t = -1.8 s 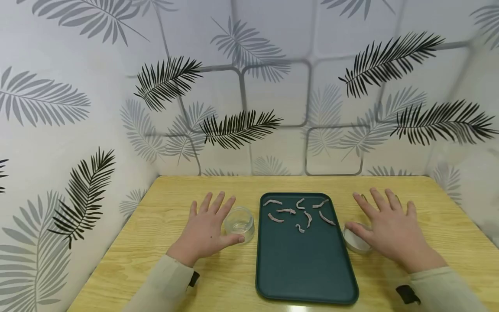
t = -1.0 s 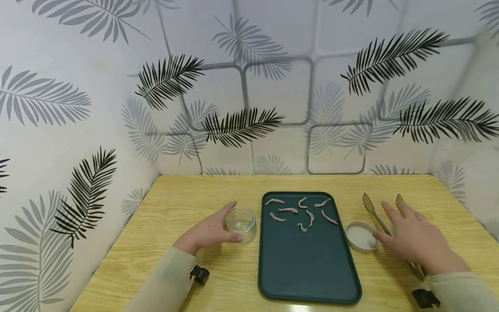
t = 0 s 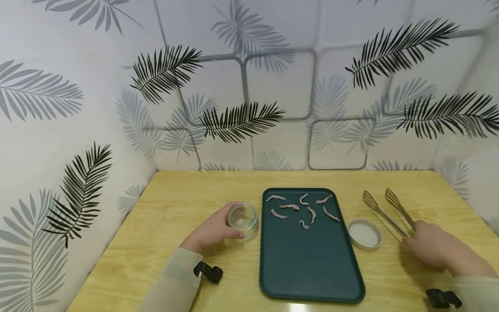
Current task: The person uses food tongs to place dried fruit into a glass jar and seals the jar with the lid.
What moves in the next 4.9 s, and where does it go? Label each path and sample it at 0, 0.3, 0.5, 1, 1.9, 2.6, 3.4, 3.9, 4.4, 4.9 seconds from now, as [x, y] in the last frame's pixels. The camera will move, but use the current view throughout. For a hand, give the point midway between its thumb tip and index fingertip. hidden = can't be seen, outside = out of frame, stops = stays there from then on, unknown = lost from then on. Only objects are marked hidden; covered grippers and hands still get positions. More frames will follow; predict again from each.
metal food tongs: [396, 217] [384, 209] [375, 203] [336, 200] [309, 202] [311, 200] [309, 204] [295, 216] [294, 215] [321, 201]
dried fruit strip: [275, 197] [275, 197] [275, 197] [275, 197] [275, 197] [274, 194] [264, 196] [250, 212] hidden hidden

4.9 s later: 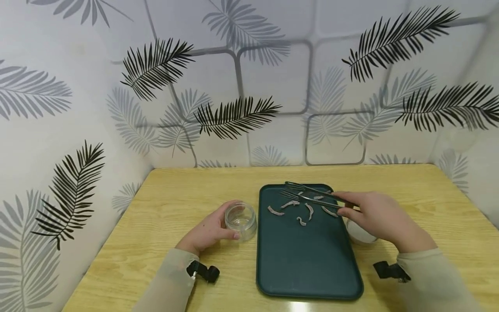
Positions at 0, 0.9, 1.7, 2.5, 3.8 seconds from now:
metal food tongs: [318, 198] [325, 199] [327, 199] [325, 198] [282, 215]
dried fruit strip: [299, 194] [299, 194] [302, 193] [300, 193] [248, 209]
right hand: [328, 200] [334, 201] [334, 203] [334, 201] [300, 216]

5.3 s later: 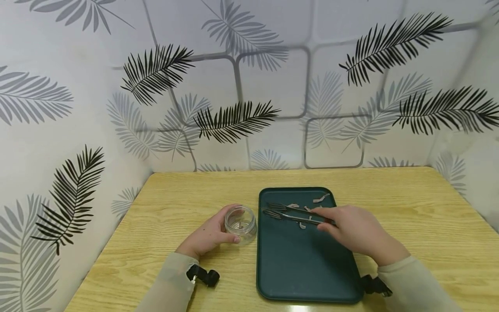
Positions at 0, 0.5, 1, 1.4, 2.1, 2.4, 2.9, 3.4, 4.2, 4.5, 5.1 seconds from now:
metal food tongs: [298, 215] [300, 217] [301, 217] [299, 214] [285, 208] [279, 211] [291, 210] [274, 207] [266, 208] [264, 207] [270, 208]
dried fruit strip: [274, 215] [274, 215] [276, 215] [274, 214] [256, 204] [258, 215] hidden hidden hidden [251, 210] [255, 213]
right hand: [309, 215] [313, 218] [314, 217] [313, 214] [303, 212] [299, 214] [304, 214] [289, 206] [278, 206] stops

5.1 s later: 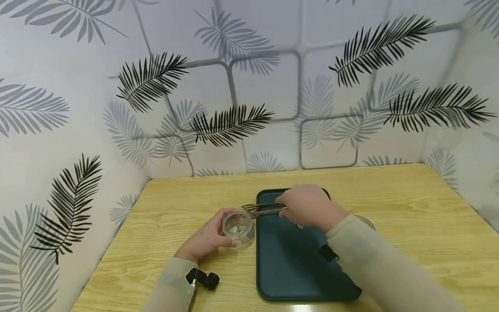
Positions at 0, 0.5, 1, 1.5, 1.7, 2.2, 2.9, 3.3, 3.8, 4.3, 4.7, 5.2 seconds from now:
metal food tongs: [267, 209] [264, 204] [265, 206] [266, 211] [278, 206] [307, 202] [315, 208] [317, 208] [316, 207] [305, 204] [290, 211] [276, 216]
dried fruit strip: [253, 214] [249, 209] [242, 210] hidden hidden hidden hidden hidden hidden hidden hidden hidden
dried fruit strip: [286, 207] [286, 207] [286, 207] [286, 207] [286, 207] [286, 207] [286, 207] [285, 207] [281, 206] [266, 201] [249, 209] [237, 216]
right hand: [277, 206] [277, 204] [281, 207] [284, 212] [294, 208] [317, 204] [326, 207] [326, 209] [326, 208] [316, 205] [304, 211] [293, 218]

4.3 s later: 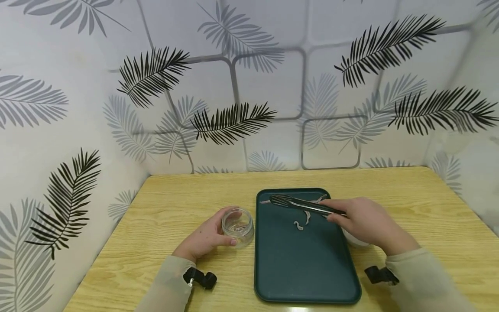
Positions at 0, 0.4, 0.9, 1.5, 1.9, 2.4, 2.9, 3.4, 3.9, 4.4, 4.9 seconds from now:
metal food tongs: [306, 205] [290, 212] [277, 217] [286, 213] [304, 203] [338, 201] [346, 202] [344, 202] [332, 202] [297, 207] [276, 210]
dried fruit strip: [267, 202] [249, 209] [237, 216] hidden hidden hidden hidden hidden hidden hidden hidden
dried fruit strip: [320, 198] [320, 198] [320, 198] [320, 198] [320, 198] [320, 198] [320, 198] [318, 197] [304, 196] [267, 202] [244, 208]
right hand: [317, 207] [305, 212] [294, 219] [302, 213] [317, 206] [345, 203] [351, 206] [350, 206] [341, 205] [312, 209] [292, 212]

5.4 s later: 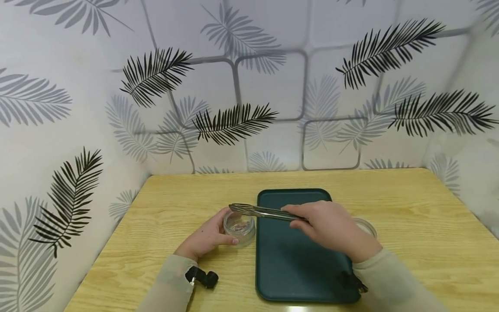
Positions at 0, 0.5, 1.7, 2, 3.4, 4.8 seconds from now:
metal food tongs: [267, 212] [270, 212] [329, 212] [332, 215] [282, 207] [288, 211]
dried fruit strip: [308, 215] [308, 215] [308, 215] [310, 216] [258, 210] [243, 219]
right hand: [283, 213] [287, 213] [339, 213] [340, 216] [297, 210] [303, 212]

